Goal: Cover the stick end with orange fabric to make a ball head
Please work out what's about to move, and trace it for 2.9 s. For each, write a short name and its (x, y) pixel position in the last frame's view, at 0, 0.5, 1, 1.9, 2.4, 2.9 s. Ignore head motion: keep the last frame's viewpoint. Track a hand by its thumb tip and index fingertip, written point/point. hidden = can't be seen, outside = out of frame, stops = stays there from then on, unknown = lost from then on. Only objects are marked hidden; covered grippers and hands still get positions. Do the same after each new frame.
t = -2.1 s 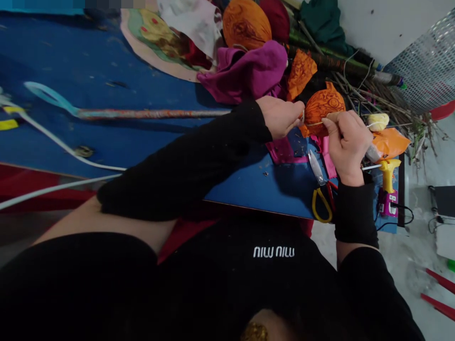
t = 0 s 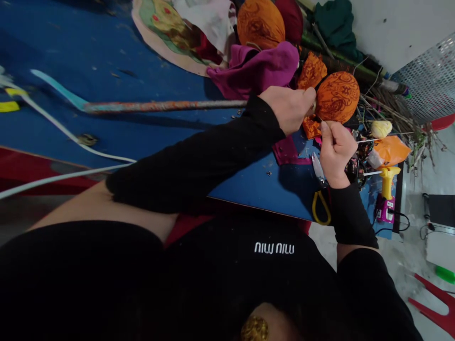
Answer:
stick with orange fabric ball head: (337, 97) (329, 133) (349, 108) (330, 117) (335, 163) (348, 115)
thin pale string: (318, 118) (324, 131) (321, 129) (315, 127) (325, 149) (317, 115)
left hand: (312, 105)/(309, 102) (307, 128)/(311, 129) (316, 115)/(314, 104) (309, 127)/(305, 121) (310, 151)/(310, 151) (320, 124)/(327, 110)
right hand: (325, 123)/(317, 135) (334, 121)/(337, 129) unknown

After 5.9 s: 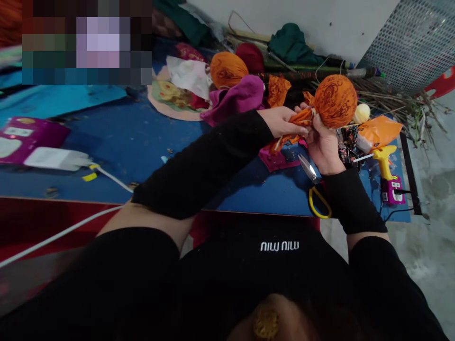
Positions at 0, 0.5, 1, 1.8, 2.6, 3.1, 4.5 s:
stick with orange fabric ball head: (335, 100) (331, 103) (330, 104) (323, 105) (307, 101) hidden (317, 109)
thin pale string: (313, 117) (285, 137) (290, 131) (299, 120) (296, 120) (293, 122) hidden
left hand: (311, 132)/(300, 137) (288, 93)/(287, 84) (326, 119)/(306, 97) (298, 133)/(293, 137) (293, 116)/(289, 124) unknown
right hand: (310, 110)/(307, 109) (310, 112)/(310, 118) unknown

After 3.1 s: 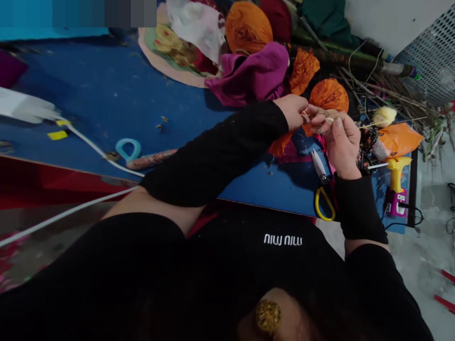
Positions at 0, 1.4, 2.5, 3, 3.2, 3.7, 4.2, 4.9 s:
stick with orange fabric ball head: hidden (345, 107) (336, 104) (336, 128) (336, 149) (333, 76) (336, 107) (331, 124)
thin pale string: (320, 117) hidden (331, 133) (336, 127) (336, 133) (327, 114) (331, 132) (329, 125)
right hand: (336, 112)/(328, 129) (328, 116)/(327, 129) (348, 119)/(333, 141) (378, 108)/(361, 131) (376, 100)/(360, 120) (334, 113)/(330, 133) (344, 119)/(331, 141) (360, 116)/(345, 133)

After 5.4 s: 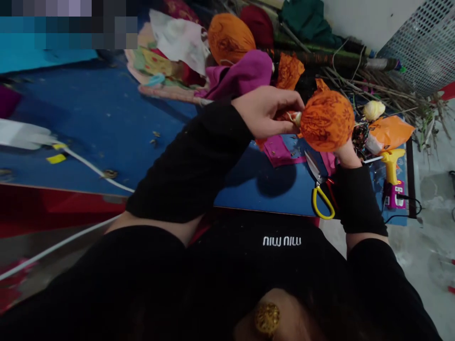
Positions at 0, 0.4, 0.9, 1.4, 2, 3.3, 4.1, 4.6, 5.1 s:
stick with orange fabric ball head: (327, 120) (315, 93) (324, 110) (320, 107) (332, 71) (345, 103) (345, 117) (353, 107) (385, 62)
thin pale string: (299, 120) (315, 126) (319, 124) (302, 132) (334, 127) stops
left hand: (298, 132)/(301, 122) (289, 106)/(291, 101) (297, 124)/(300, 119) (295, 118)/(297, 114) (302, 94)/(310, 98) (313, 120)/(314, 120) (319, 121)/(321, 121) (316, 120)/(319, 119) (343, 94)/(348, 94)
right hand: (317, 115)/(319, 125) (316, 130)/(310, 139) (327, 119)/(308, 129) (305, 134)/(295, 146) (327, 134)/(369, 104) (350, 109)/(358, 84) (339, 115)/(352, 92) (371, 124)/(368, 80) (402, 39)/(408, 24)

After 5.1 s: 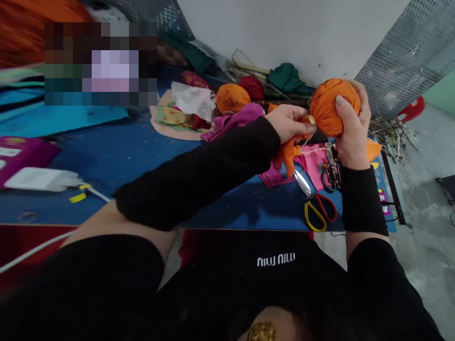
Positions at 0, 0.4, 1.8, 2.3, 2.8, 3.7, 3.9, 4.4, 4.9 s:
stick with orange fabric ball head: (334, 107) (313, 88) (278, 121) (279, 117) (280, 120) (279, 119) (290, 119) (314, 145) (318, 126)
thin pale string: (313, 150) (313, 150) hidden hidden hidden (285, 142) (293, 144) (303, 145) (299, 132)
left hand: (313, 127)/(315, 127) (305, 118)/(297, 117) (274, 135)/(276, 143) (277, 136)/(281, 138) (271, 128)/(281, 144) (272, 134)/(278, 143) (277, 136)/(285, 142) (298, 151)/(296, 152) (297, 139)/(294, 138)
right hand: (337, 97)/(343, 86) (312, 78)/(314, 71) (277, 144)/(283, 108) (273, 139)/(274, 135) (273, 142)/(270, 137) (297, 142)/(297, 150) (305, 144)/(305, 148) (301, 130)/(308, 136) (309, 135)/(312, 148)

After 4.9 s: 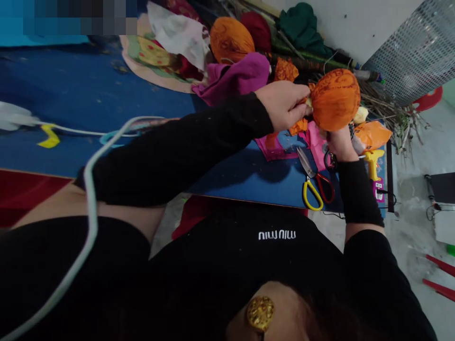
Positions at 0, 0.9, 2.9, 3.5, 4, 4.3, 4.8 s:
stick with orange fabric ball head: (335, 99) (319, 112) (329, 122) (323, 106) (325, 115) (325, 121) (321, 116)
thin pale string: (310, 104) (317, 136) hidden (310, 118) (320, 135) stops
left hand: (308, 110)/(303, 109) (297, 121)/(297, 121) (302, 125)/(303, 127) (300, 113)/(300, 116) (302, 122)/(302, 119) (304, 126)/(303, 127) (309, 121)/(301, 125)
right hand: (320, 109)/(320, 126) (324, 127)/(315, 143) unknown

